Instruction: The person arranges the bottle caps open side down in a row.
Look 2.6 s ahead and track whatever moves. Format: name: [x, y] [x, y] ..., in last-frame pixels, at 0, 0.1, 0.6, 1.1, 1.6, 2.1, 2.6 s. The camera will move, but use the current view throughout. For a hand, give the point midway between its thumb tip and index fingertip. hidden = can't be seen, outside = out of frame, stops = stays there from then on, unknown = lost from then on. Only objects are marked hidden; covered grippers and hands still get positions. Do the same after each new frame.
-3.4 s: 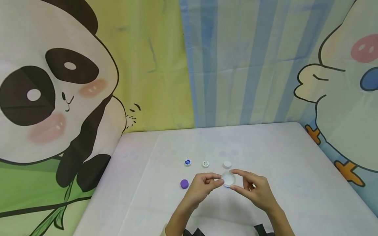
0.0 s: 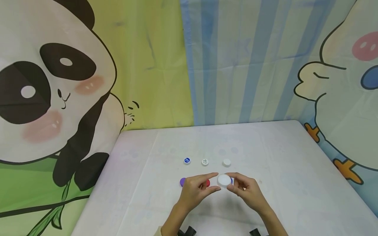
large white bottle cap: [224, 180] [223, 179] [228, 176] [244, 159] [248, 160] [248, 165] [250, 166]
left hand: [218, 183] [217, 183] [223, 180] [240, 162] [246, 163] [245, 169] [245, 169]
right hand: [225, 184] [224, 183] [230, 180] [246, 163] [251, 163] [251, 167] [251, 168]

